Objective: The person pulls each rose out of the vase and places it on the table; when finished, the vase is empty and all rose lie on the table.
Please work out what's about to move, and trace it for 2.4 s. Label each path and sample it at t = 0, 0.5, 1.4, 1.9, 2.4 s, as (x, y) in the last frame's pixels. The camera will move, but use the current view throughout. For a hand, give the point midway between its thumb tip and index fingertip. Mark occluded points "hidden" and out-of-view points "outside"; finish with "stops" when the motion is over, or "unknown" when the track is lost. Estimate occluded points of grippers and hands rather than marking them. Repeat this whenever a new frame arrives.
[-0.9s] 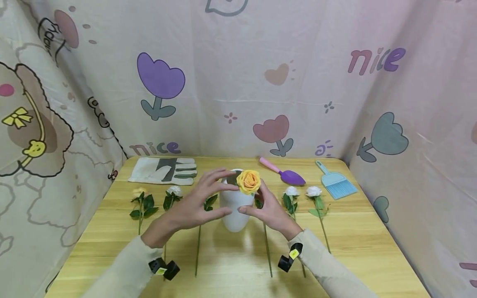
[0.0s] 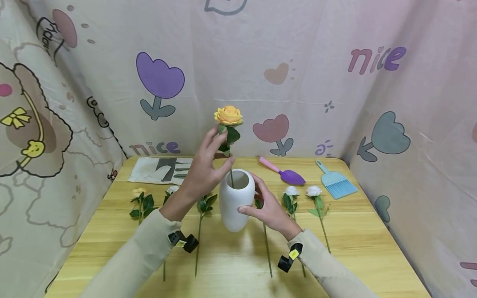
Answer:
yellow rose: (230, 128) (226, 129) (119, 93) (104, 164) (116, 198)
left hand: (229, 145) (227, 147) (122, 119) (95, 177) (101, 207)

